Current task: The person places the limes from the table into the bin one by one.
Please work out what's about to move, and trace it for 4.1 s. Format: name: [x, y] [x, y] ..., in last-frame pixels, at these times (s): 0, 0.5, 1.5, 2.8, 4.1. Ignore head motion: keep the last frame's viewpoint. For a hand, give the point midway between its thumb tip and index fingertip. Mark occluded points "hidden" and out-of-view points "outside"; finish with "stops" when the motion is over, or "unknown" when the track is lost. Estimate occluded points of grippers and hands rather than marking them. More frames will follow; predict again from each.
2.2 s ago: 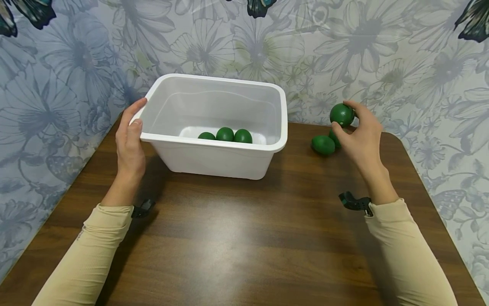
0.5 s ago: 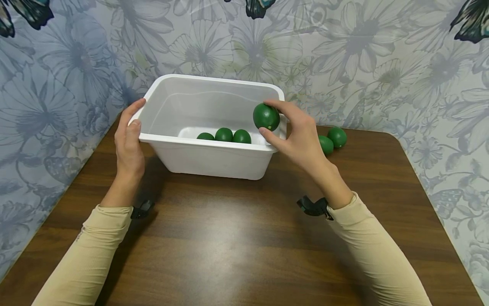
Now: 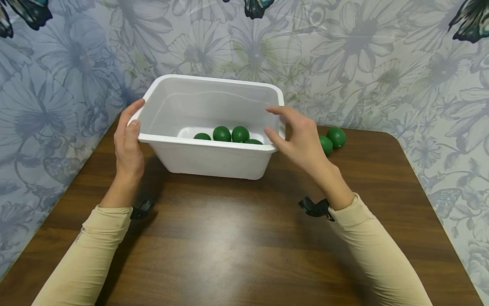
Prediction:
green lime: [335, 138] [335, 138] [335, 138] [339, 137] [335, 127]
right hand: [261, 119] [281, 116] [324, 130] [338, 135] [330, 123]

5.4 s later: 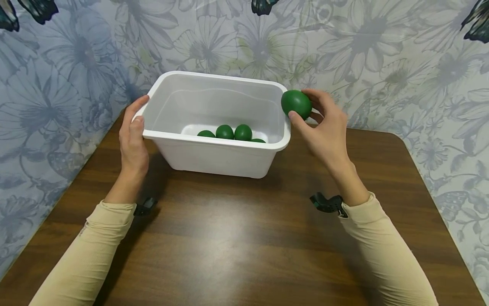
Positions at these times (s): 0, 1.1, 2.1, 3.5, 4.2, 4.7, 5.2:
green lime: [296, 105] [260, 131] stops
green lime: [326, 145] [326, 145] [326, 145] [327, 144] [329, 146] [328, 133] [319, 122]
right hand: [291, 103] [277, 104] [311, 118] [322, 141] [322, 144] [321, 132] [313, 120]

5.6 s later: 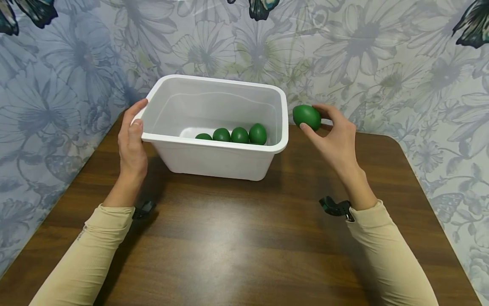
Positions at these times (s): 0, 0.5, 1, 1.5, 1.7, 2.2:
green lime: [306, 117] [292, 109] [274, 110] [267, 119] [267, 120] hidden
right hand: [302, 116] [286, 108] [269, 109] [261, 117] [261, 118] unknown

